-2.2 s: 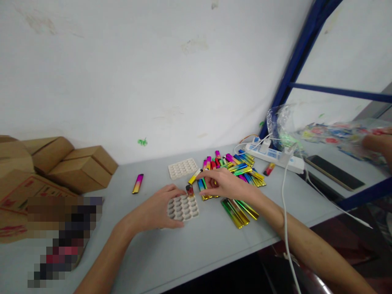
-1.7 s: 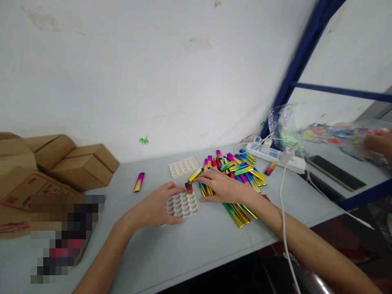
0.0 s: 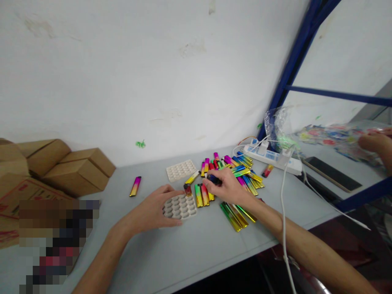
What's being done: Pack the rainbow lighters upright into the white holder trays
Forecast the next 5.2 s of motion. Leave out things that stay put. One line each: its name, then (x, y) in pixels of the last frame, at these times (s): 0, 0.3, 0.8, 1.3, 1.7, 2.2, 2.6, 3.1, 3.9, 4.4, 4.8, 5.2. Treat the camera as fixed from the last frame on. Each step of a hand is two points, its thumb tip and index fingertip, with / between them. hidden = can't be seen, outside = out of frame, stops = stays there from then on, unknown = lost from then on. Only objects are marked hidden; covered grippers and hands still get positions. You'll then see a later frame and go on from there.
white holder tray: (180, 207) (180, 207) (182, 204) (182, 205) (181, 205) (182, 204) (180, 205) (174, 206) (189, 199) stops
blue and gold lighter: (214, 180) (212, 179) (199, 185) (195, 190) (191, 189) (191, 189) (199, 183) stops
green and gold lighter: (198, 196) (198, 196) (198, 196) (198, 196) (198, 196) (198, 196) (198, 196) (198, 196) (205, 181) (205, 183) (205, 184) (196, 182)
left hand: (180, 223)/(186, 194) (180, 223)/(186, 195) (182, 219)/(185, 195) (183, 220)/(186, 195) (183, 220)/(186, 196) (183, 220)/(187, 196) (180, 221)/(184, 195) (166, 227)/(170, 193) (181, 212)/(178, 191) stops
right hand: (203, 181)/(215, 187) (200, 181)/(211, 188) (195, 189)/(191, 186) (193, 195)/(190, 189) (189, 193)/(191, 188) (188, 195)/(193, 191) (199, 207)/(192, 187) (198, 203)/(189, 179) (200, 188)/(194, 175) (201, 171)/(209, 191) (199, 172)/(208, 191) (194, 184)/(185, 189)

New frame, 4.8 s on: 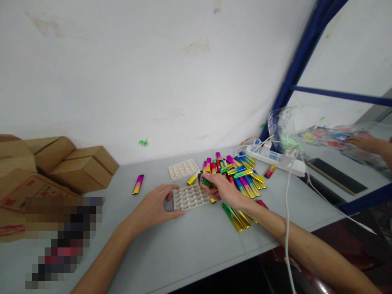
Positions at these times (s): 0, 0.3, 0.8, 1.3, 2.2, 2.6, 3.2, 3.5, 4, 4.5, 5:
green and gold lighter: (207, 183) (199, 181) (179, 185) (175, 185) stops
green and gold lighter: (232, 217) (232, 217) (232, 217) (232, 217) (232, 217) (232, 217) (228, 213) (218, 207) (215, 191) (217, 190) (214, 189)
left hand: (183, 212)/(179, 191) (183, 212)/(180, 191) (182, 216)/(174, 198) stops
right hand: (201, 171)/(210, 190) (197, 182)/(187, 188) (171, 191)/(177, 184) (169, 189)/(173, 187) (265, 172)/(256, 168) unknown

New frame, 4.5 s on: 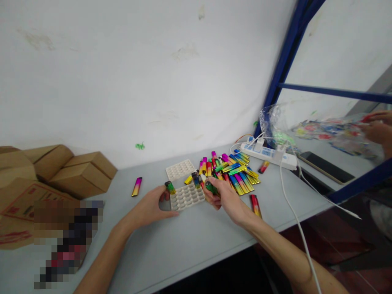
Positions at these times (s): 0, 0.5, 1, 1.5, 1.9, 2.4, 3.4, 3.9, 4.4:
white holder tray: (187, 196) (186, 196) (184, 200) (180, 203) (180, 203) (181, 202) (188, 196) stops
green and gold lighter: (211, 188) (208, 187) (181, 197) (175, 193) (174, 191) (171, 193) stops
silver and gold lighter: (206, 184) (206, 184) (206, 184) (206, 184) (206, 184) (206, 184) (207, 178) (199, 197) (197, 198)
right hand: (207, 177)/(213, 197) (205, 174)/(207, 197) (173, 198)/(173, 193) (168, 195)/(169, 196) (168, 193)/(172, 194) (174, 195)/(175, 191) (204, 179)/(207, 182) (197, 184)/(200, 209) (194, 190)/(200, 209)

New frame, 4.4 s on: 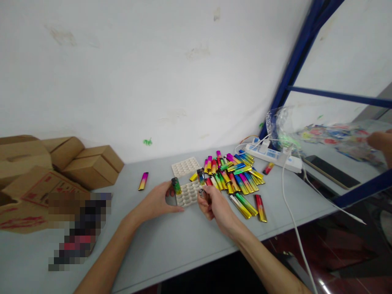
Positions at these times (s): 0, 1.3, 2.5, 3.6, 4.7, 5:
silver and gold lighter: (203, 194) (180, 192) stops
silver and gold lighter: (241, 207) (241, 207) (235, 200) (206, 199) (182, 196) (180, 197)
right hand: (201, 186)/(206, 204) (178, 193)/(178, 192) (228, 198)/(229, 197) (205, 183)/(208, 207) (182, 198)/(180, 193) (179, 198)/(176, 194)

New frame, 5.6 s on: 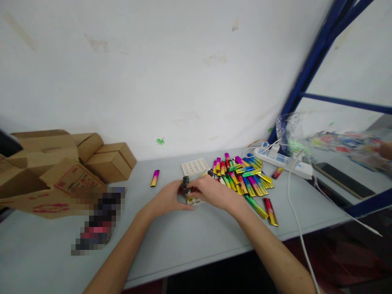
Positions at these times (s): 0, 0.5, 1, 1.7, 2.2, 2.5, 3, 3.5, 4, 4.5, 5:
white holder tray: (199, 198) (202, 192) (203, 191) (202, 192) (202, 192) (202, 192) (202, 192) (199, 193) (200, 190) stops
green and gold lighter: (256, 207) (256, 207) (251, 202) (225, 204) (219, 202) (220, 201) (218, 200) (209, 191) (198, 195) (191, 198) (190, 200)
right hand: (191, 194)/(186, 196) (212, 199)/(209, 196) (252, 203)/(252, 201) (223, 207)/(219, 204) (215, 187)/(219, 212) (216, 187)/(219, 210) (214, 186)/(218, 210) (206, 189)/(199, 188) (191, 197)/(194, 194) (189, 203)/(191, 197) (264, 201)/(267, 199)

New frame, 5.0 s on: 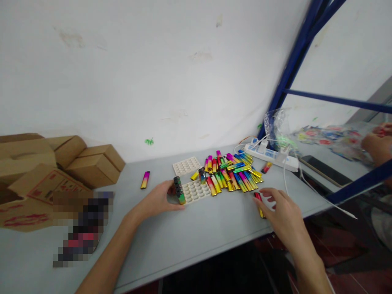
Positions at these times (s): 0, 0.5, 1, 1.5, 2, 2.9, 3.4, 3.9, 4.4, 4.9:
red and gold lighter: (260, 205) (245, 203) (216, 205) (212, 198) (200, 182) (183, 179) (184, 181) (183, 184) stops
right hand: (254, 196)/(257, 193) (242, 201)/(239, 197) (213, 186)/(215, 213) (209, 181)/(212, 207) (197, 184)/(192, 180) (183, 180)/(179, 178) (185, 183)/(182, 181) (210, 177)/(209, 177) (216, 180)/(214, 179) (213, 188)/(211, 184)

